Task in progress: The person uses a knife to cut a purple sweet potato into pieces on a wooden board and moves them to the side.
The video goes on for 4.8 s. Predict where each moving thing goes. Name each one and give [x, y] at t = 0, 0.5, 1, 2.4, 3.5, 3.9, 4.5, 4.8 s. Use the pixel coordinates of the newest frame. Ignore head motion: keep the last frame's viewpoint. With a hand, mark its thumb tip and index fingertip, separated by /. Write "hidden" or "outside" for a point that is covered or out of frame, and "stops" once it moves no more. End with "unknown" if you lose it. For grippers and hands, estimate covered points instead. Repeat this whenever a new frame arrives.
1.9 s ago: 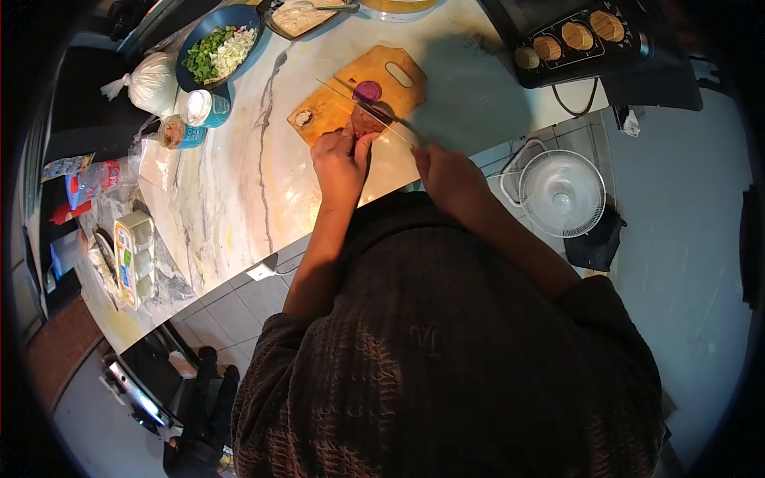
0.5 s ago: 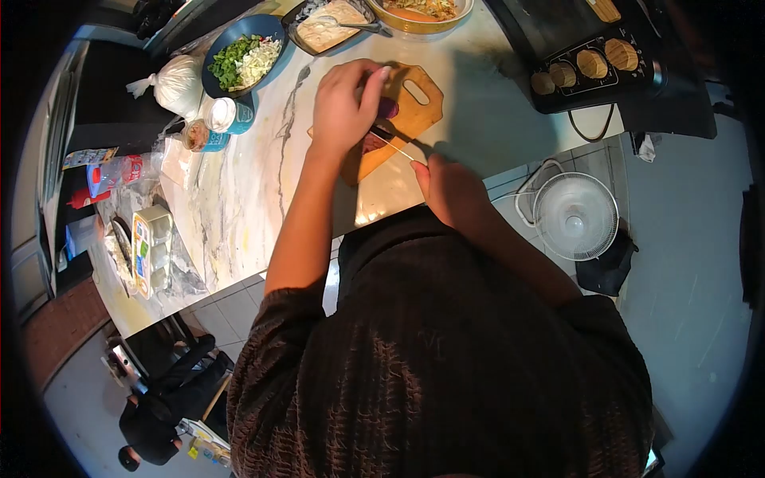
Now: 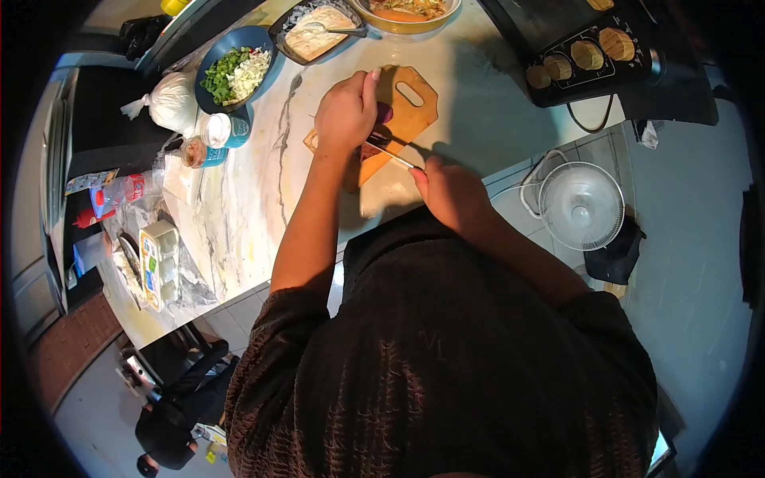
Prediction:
left hand: [375, 73]/[368, 86] [370, 72]/[365, 86] [374, 71]/[369, 87] [366, 74]/[364, 90] [357, 72]/[357, 90] [367, 72]/[367, 90] [362, 74]/[363, 93] [358, 76]/[360, 93]
right hand: [412, 174]/[434, 177] [413, 174]/[435, 176] [413, 170]/[436, 177] [416, 167]/[436, 170] [412, 160]/[433, 162] stops

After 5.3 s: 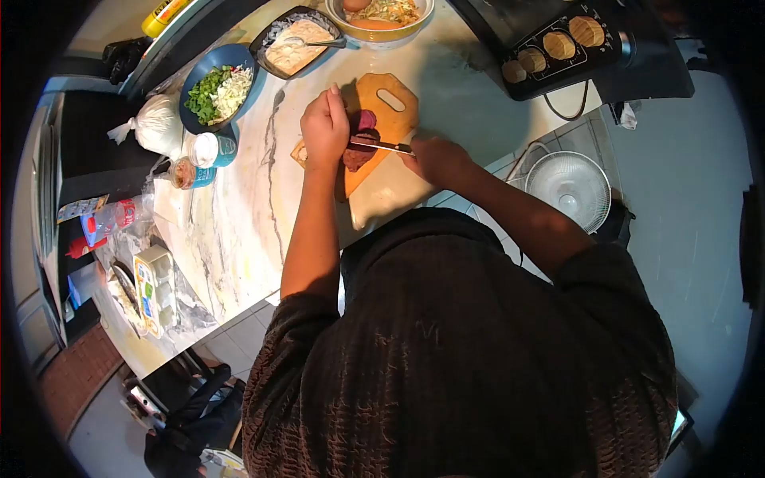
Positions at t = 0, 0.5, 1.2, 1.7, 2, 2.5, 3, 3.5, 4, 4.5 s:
kitchen knife: [373, 146] [370, 139] [373, 127] [371, 134] [372, 131] [376, 130] [377, 132] [377, 129] [384, 129] [380, 139]
purple sweet potato: [360, 151] [354, 156] [337, 153] [330, 153] [340, 143] [342, 147] [343, 147] [344, 150] [321, 151] [321, 154]
left hand: [336, 90]/[340, 105] [371, 165]/[337, 147] [346, 169]/[319, 144] [337, 166]/[312, 147] [345, 152]/[327, 135] [345, 168]/[331, 138] [342, 162]/[331, 140] [355, 165]/[337, 137] [338, 159]/[307, 148] [336, 164]/[303, 150]
right hand: [401, 159]/[420, 160] [398, 159]/[413, 158] [412, 158]/[427, 163] [408, 163]/[425, 169] [408, 161]/[424, 167] [409, 162]/[424, 171] [411, 161]/[424, 172] [412, 160]/[425, 172] [417, 162]/[432, 177] [414, 171]/[429, 184]

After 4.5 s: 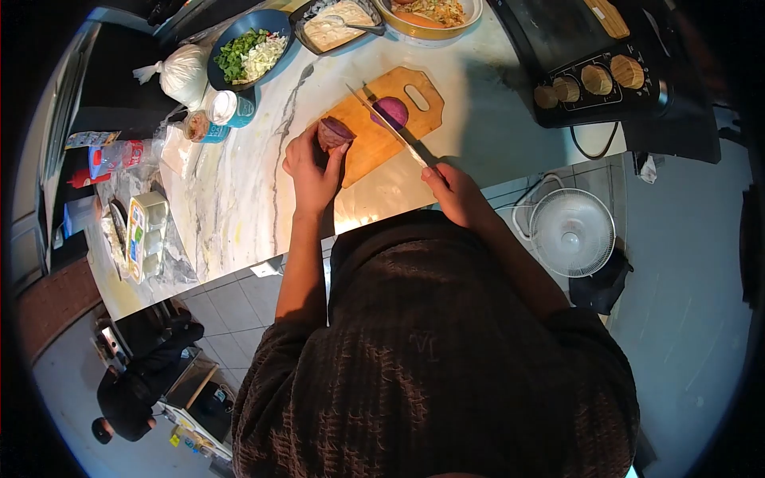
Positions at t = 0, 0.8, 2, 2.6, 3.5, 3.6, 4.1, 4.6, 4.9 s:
kitchen knife: [397, 133] [402, 124] [367, 139] [364, 138] [356, 131] stops
purple sweet potato: [335, 135] [339, 137] [352, 138] stops
left hand: [348, 148]/[319, 127] [349, 154]/[329, 121] [380, 71]/[372, 77] [379, 69]/[369, 82] [350, 144]/[338, 138] [349, 143]/[339, 139] [350, 144]/[339, 139] [351, 148]/[341, 144] [337, 99]/[330, 104]
right hand: [424, 172]/[436, 188] [430, 168]/[431, 180] [388, 161]/[400, 173] [385, 160]/[399, 175] [382, 162]/[395, 174] [380, 162]/[392, 173] [379, 156]/[394, 171] stops

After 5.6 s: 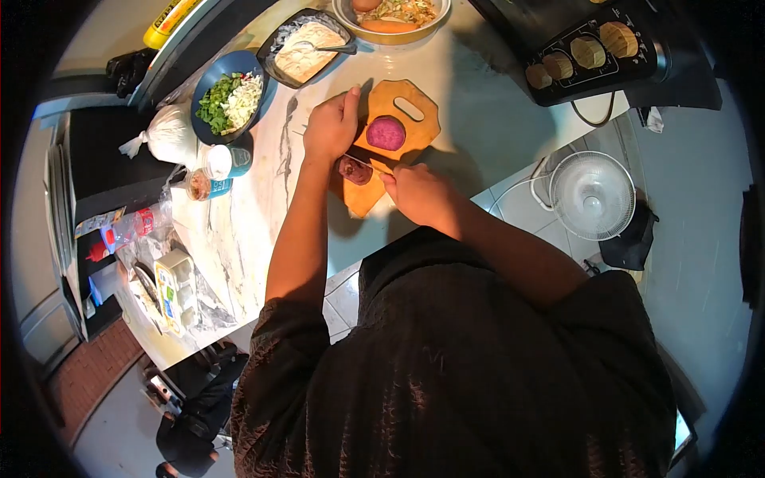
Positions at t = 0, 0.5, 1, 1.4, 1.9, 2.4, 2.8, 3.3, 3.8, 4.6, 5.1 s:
kitchen knife: [359, 161] [361, 164] [370, 152] [370, 149] [372, 151] [378, 151] [380, 147] [378, 149] [366, 170] [361, 166] [361, 167]
purple sweet potato: [355, 168] [355, 168] [355, 168] [347, 172] [345, 171] [337, 165] [340, 171] [347, 173] stops
left hand: [359, 89]/[356, 107] [356, 94]/[353, 111] [321, 141]/[322, 151] [363, 179]/[336, 160] [359, 183]/[336, 160] [347, 180]/[328, 156] [353, 188]/[346, 167] [351, 184]/[329, 165] [361, 182]/[333, 167] [357, 179]/[333, 164] [352, 179]/[335, 170]
right hand: [384, 176]/[398, 185] [386, 180]/[403, 182] [392, 173]/[404, 190] [398, 173]/[413, 184] [400, 177]/[414, 183] [409, 178]/[421, 183] [413, 179]/[424, 185] [412, 180]/[422, 186] [409, 190]/[423, 194] [404, 184]/[423, 183] [402, 184]/[420, 183]

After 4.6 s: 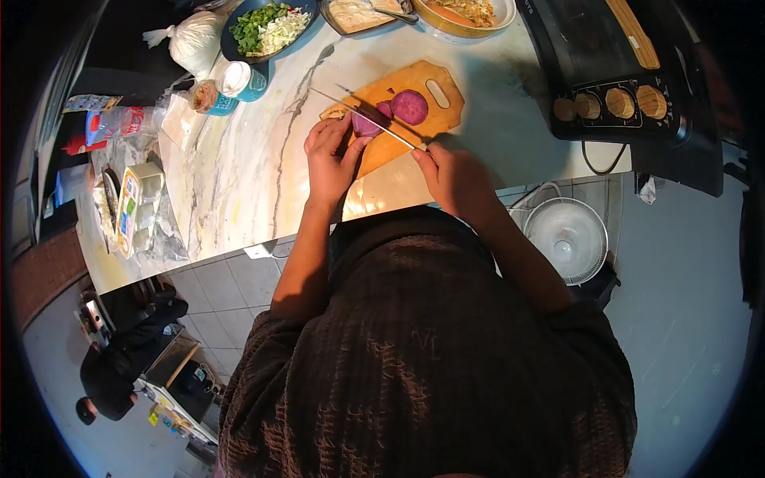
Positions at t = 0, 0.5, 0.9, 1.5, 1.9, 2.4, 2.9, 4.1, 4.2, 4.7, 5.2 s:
left hand: [368, 140]/[350, 118] [365, 136]/[351, 122] [319, 95]/[320, 108] [397, 58]/[385, 69] [391, 54]/[379, 70] [389, 56]/[379, 72] [396, 59]/[382, 72] [385, 52]/[378, 68] [391, 53]/[380, 68] stops

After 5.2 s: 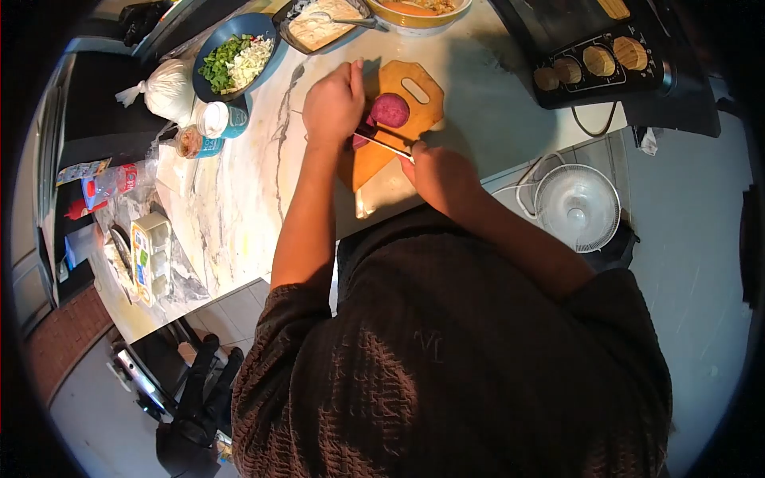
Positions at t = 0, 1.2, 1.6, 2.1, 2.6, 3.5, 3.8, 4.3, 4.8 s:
kitchen knife: [371, 140] [366, 140] [372, 134] [374, 137] [374, 137] [373, 136] [374, 133] [380, 132] [403, 124]
left hand: [358, 64]/[351, 81] [349, 67]/[346, 85] [363, 64]/[356, 81] [363, 62]/[355, 79] [363, 62]/[355, 79] [363, 64]/[355, 82] [356, 63]/[354, 83] [309, 73]/[319, 94] [369, 148]/[341, 128]
right hand: [401, 162]/[420, 163] [399, 158]/[418, 155] [403, 154]/[421, 155] [400, 157]/[420, 160] [402, 157]/[418, 162] [403, 153]/[419, 159] [403, 154]/[421, 156] [402, 151]/[423, 157] [427, 155]/[443, 176]

